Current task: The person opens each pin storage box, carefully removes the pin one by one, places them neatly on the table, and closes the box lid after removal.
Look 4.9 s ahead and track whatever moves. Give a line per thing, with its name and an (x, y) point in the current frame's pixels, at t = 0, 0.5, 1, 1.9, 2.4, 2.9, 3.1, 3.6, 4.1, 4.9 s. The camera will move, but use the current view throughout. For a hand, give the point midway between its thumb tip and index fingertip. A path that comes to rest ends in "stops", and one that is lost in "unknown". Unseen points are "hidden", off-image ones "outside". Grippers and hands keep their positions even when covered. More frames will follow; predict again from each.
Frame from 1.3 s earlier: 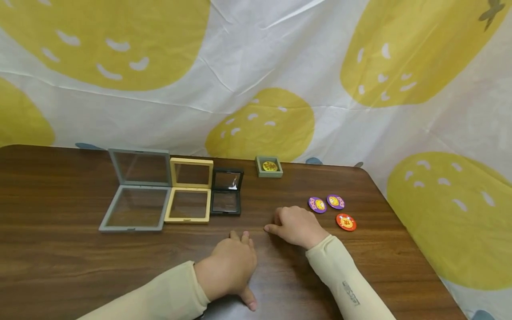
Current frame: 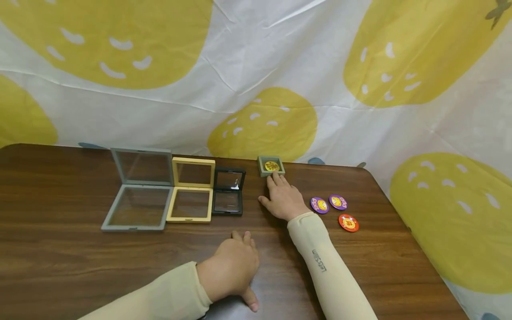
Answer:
small green display box: (271, 166) (272, 168) (274, 176) (271, 190) (267, 196) (263, 203) hidden hidden hidden (264, 224)
yellow round pin: (272, 166) (273, 168) (273, 176) hidden hidden hidden hidden hidden hidden (264, 226)
right hand: (260, 184) (259, 185) (263, 186) (266, 194) (263, 192) (257, 197) (254, 201) (247, 207) (244, 206) (264, 202)

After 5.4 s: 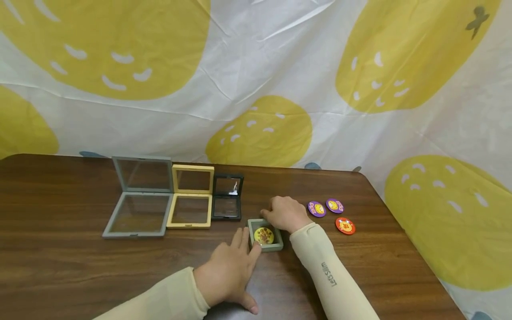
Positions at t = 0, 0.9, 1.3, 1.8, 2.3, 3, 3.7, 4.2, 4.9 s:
small green display box: (265, 235) (257, 244) (253, 245) (253, 249) (245, 263) (254, 265) (251, 252) (251, 245) (248, 242)
yellow round pin: (264, 236) (255, 246) (252, 246) (251, 251) (243, 264) (251, 265) hidden hidden hidden
left hand: (254, 269) (251, 242) (249, 236) (253, 240) (244, 258) (252, 261) (250, 248) (248, 244) (242, 242)
right hand: (262, 210) (261, 210) (260, 209) (260, 209) (260, 208) (260, 209) (260, 209) (259, 210) (249, 221)

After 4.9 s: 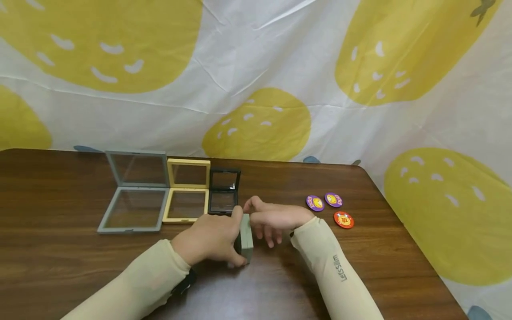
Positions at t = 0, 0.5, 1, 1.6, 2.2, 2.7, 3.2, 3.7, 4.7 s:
right hand: (246, 217) (241, 223) (240, 223) (239, 221) (242, 222) (244, 223) (254, 224) (258, 228) (258, 231)

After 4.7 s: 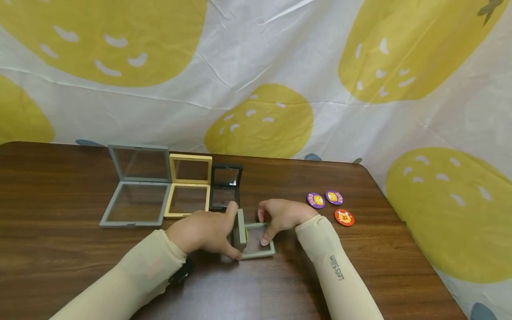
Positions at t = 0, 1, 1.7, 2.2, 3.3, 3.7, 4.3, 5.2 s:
yellow round pin: (246, 236) (248, 239) (247, 244) (246, 243) (252, 238) (257, 235) (269, 228) (294, 213)
right hand: (259, 228) (257, 229) (256, 229) (240, 238) (247, 233) (253, 232) (264, 225) (287, 213)

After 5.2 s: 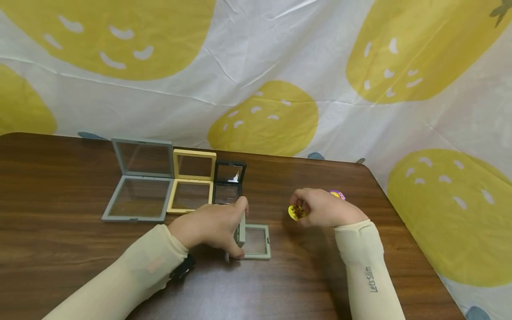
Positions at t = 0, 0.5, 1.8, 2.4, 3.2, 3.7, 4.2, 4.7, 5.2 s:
small green display box: (251, 240) (251, 239) (251, 240) (250, 240) (250, 240) (247, 239) (258, 234) (264, 225) (264, 221)
yellow round pin: (298, 212) (309, 206) (327, 208) (324, 216) stops
left hand: (241, 230) (242, 230) (242, 230) (242, 230) (242, 230) (243, 230) (236, 239) (236, 248) (241, 239)
right hand: (289, 212) (301, 207) (316, 208) (315, 213) (253, 229) (247, 235) (258, 232) (266, 226) (271, 219)

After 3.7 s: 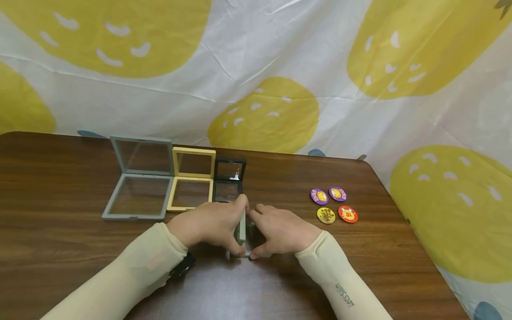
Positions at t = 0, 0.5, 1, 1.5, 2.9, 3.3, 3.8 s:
small green display box: (247, 236) (258, 232) (264, 223) (264, 218) (259, 193) (258, 186) hidden
left hand: (243, 228) (236, 236) (236, 246) (241, 237) (239, 230) (238, 232) unknown
right hand: (247, 233) (259, 230) (266, 223) (271, 217) (263, 209) (259, 207) unknown

